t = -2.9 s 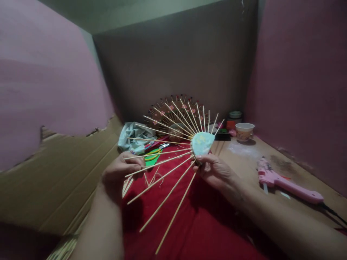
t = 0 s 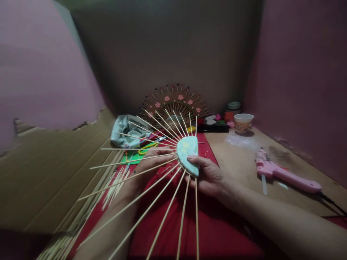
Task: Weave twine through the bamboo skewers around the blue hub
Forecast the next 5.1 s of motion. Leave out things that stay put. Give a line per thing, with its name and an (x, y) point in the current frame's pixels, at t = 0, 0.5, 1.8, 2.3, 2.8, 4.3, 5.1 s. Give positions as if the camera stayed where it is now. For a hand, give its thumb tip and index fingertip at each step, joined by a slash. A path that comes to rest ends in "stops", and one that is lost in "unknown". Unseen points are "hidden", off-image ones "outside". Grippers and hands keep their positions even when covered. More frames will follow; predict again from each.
blue hub with bamboo skewer spokes: (188, 153) (191, 153) (197, 150) (191, 156) (191, 156) (194, 156) (198, 153)
strand of twine: (167, 170) (169, 169) (154, 154) (172, 160) (162, 173) (175, 162) (152, 160)
left hand: (177, 157)/(180, 155) (178, 156)/(178, 158) (123, 149)/(123, 151) (163, 151)/(166, 146) (167, 157)/(176, 152) (181, 156)/(180, 155) (128, 153)/(126, 156)
right hand: (186, 159)/(184, 157) (188, 166)/(188, 162) (190, 161)/(192, 153) (189, 171)/(184, 164) (187, 169)/(184, 159) (188, 159)/(185, 154) (191, 156)/(191, 152)

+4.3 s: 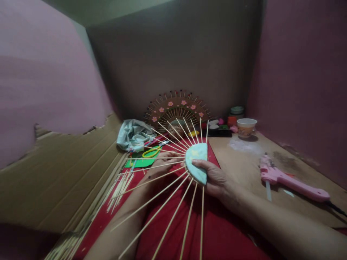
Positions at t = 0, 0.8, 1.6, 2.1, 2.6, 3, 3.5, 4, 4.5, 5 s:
blue hub with bamboo skewer spokes: (197, 160) (200, 158) (193, 170) (196, 163) (196, 165) (197, 170) (196, 171) (196, 170) (195, 173) (194, 177)
strand of twine: (178, 166) (156, 164) (166, 160) (173, 157) (178, 170) (175, 170) (170, 172) (167, 161) (158, 155) (155, 159)
left hand: (184, 160)/(183, 159) (133, 156)/(131, 160) unknown
right hand: (191, 163)/(188, 159) (194, 160)/(194, 156) (192, 175)/(184, 172) (193, 169)/(187, 163) (193, 160)/(187, 162) (194, 173)/(187, 166) (193, 175)/(186, 167) (191, 173)/(188, 167) (190, 174)/(186, 167) (189, 179)/(184, 173)

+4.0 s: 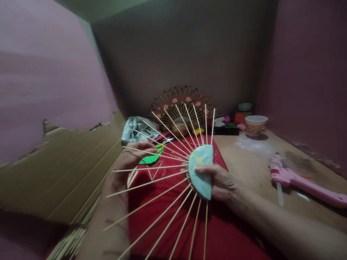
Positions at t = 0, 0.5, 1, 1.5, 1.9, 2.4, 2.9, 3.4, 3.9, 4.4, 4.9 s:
blue hub with bamboo skewer spokes: (201, 169) (200, 172) (198, 176) (202, 174) (203, 169) (203, 169) (201, 171) (201, 176) (200, 171) (202, 138) (191, 144)
strand of twine: (171, 158) (162, 152) (159, 156) (182, 164) (183, 163) (184, 162) (181, 166) (182, 167) hidden hidden hidden
left hand: (157, 151)/(156, 150) (138, 138)/(137, 140) (131, 137)/(127, 138) (176, 144)/(178, 142) (180, 158)/(184, 148) (185, 156)/(186, 145) (190, 160)/(187, 161) (192, 164)/(190, 163) (199, 165)/(200, 160) (198, 152)/(193, 134) (175, 142)/(178, 134)
right hand: (196, 172)/(193, 165) (195, 172)/(190, 165) (193, 177)/(188, 171) (199, 174)/(192, 168) (199, 170)/(194, 162) (199, 159)/(195, 161) (197, 164)/(192, 164) (196, 172)/(189, 170) (195, 164)/(194, 160) (201, 128)/(202, 129) (188, 147)/(183, 141)

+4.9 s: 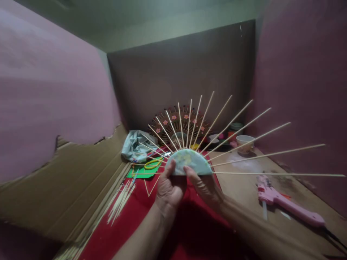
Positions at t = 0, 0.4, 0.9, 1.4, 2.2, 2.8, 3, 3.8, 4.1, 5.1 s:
blue hub with bamboo skewer spokes: (188, 162) (185, 166) (167, 170) (169, 173) (164, 170) (157, 166) (156, 166) (153, 167) (163, 169) (172, 174)
strand of twine: hidden hidden (192, 185) (201, 190) (204, 159) (208, 158) (208, 156) (187, 182) (187, 187) (187, 199)
left hand: (174, 159)/(177, 152) (177, 162)/(180, 159) (166, 158)/(168, 157) (167, 162)/(168, 161) (161, 160)/(164, 157) (154, 158)/(157, 155) (153, 158)/(156, 154) (146, 157)/(153, 153) (158, 159)/(162, 157) (171, 164)/(172, 163)
right hand: (185, 166)/(181, 160) (180, 173)/(180, 167) (193, 171)/(193, 174) (186, 182)/(189, 186) (208, 160)/(214, 164) (225, 154)/(228, 154) (232, 153)/(233, 151) (201, 193)/(207, 195) (190, 177)/(187, 173) (186, 180)/(194, 183)

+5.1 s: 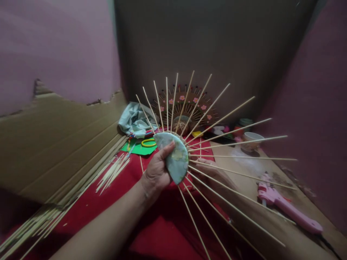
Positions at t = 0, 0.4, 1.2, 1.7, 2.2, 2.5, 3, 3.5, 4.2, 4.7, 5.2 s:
blue hub with bamboo skewer spokes: (175, 155) (167, 152) (155, 144) (147, 139) (165, 149) (171, 153) (173, 156) (166, 151) (152, 142) (141, 137) (139, 136)
strand of twine: (189, 185) (192, 170) (208, 155) (204, 150) (189, 161) (189, 160) (191, 166) (188, 168) (189, 170) (191, 167) (185, 175)
left hand: (175, 145)/(177, 144) (166, 140)/(170, 139) unknown
right hand: (193, 165)/(199, 170) (196, 168)/(202, 170) (218, 161)/(218, 161) (219, 157)/(222, 162) (198, 163)/(190, 159) (195, 164)/(196, 164) (187, 166)/(185, 170) (190, 173)/(188, 174) (201, 185)/(197, 179) (213, 188)/(206, 185) (207, 192)/(191, 187)

